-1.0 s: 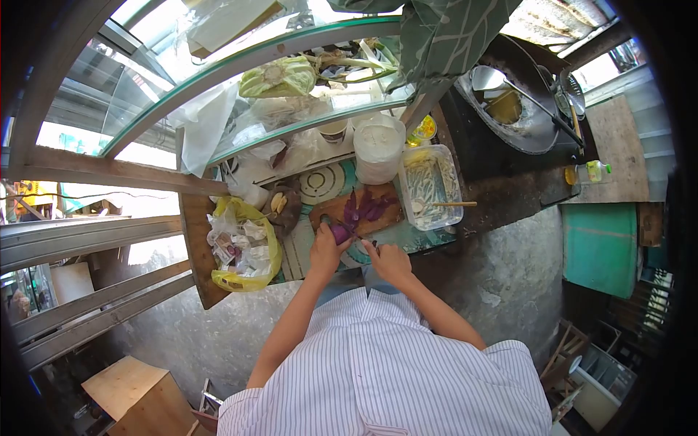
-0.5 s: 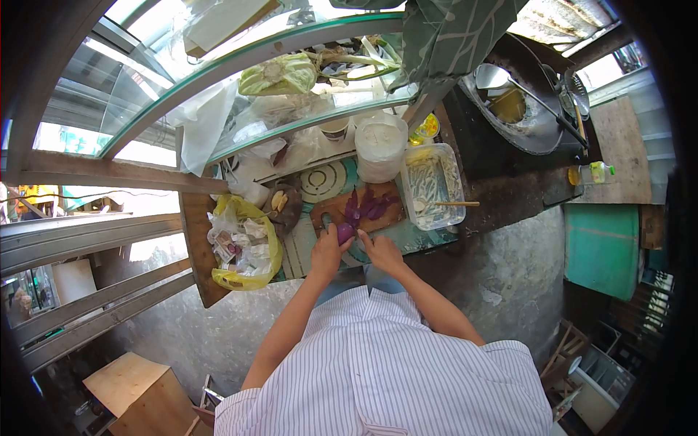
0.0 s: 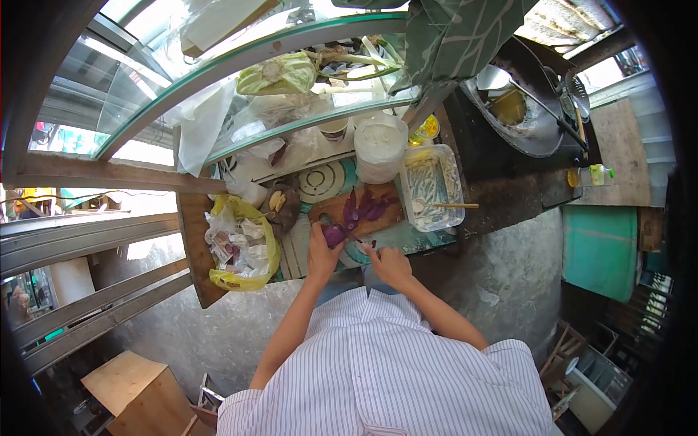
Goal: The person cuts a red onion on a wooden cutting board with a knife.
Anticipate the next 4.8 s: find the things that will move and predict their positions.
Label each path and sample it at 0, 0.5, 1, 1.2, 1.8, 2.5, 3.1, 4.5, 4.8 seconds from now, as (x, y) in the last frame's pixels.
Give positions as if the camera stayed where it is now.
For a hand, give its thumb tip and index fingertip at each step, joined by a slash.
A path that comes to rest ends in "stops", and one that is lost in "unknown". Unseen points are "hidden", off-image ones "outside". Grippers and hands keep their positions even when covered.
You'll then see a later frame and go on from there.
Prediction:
purple-red onion: (334, 235) (336, 238) (332, 234) (333, 231) (342, 241) (344, 247) (336, 240) (343, 240) (331, 238)
kitchen knife: (357, 239) (357, 241) (364, 231) (375, 230) (348, 242) (344, 244) (371, 233) (371, 222) (344, 232)
left hand: (344, 240)/(326, 225) (347, 241)/(328, 231) (346, 239)/(329, 229) (346, 240)/(340, 225) (361, 256)/(354, 240) (358, 265)/(349, 252) (350, 259)/(341, 230) (352, 263)/(345, 228) (319, 220)/(340, 225)
right hand: (365, 247)/(381, 264) (363, 247)/(377, 265) (368, 233)/(382, 256) (377, 232)/(388, 255) (373, 239)/(380, 250) (370, 241)/(381, 254) (382, 230)/(385, 244) (385, 223)/(387, 236) (367, 232)/(372, 244)

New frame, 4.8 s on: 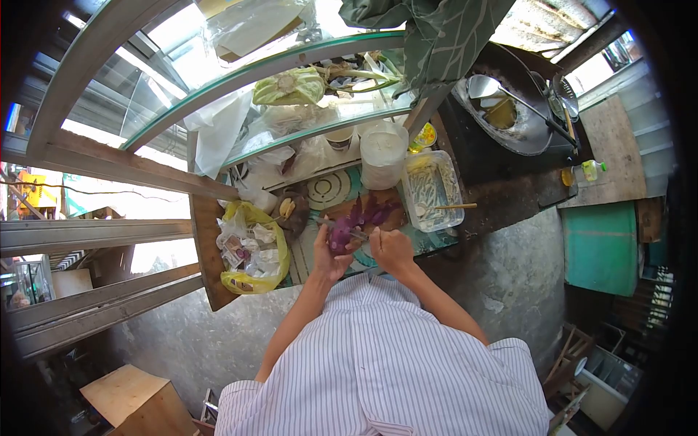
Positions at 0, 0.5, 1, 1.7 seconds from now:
kitchen knife: (352, 231) (341, 240) (381, 226) (345, 240)
right hand: (375, 230)/(379, 243) (367, 237)/(376, 250) (396, 226)/(402, 238) (370, 236)/(379, 249)

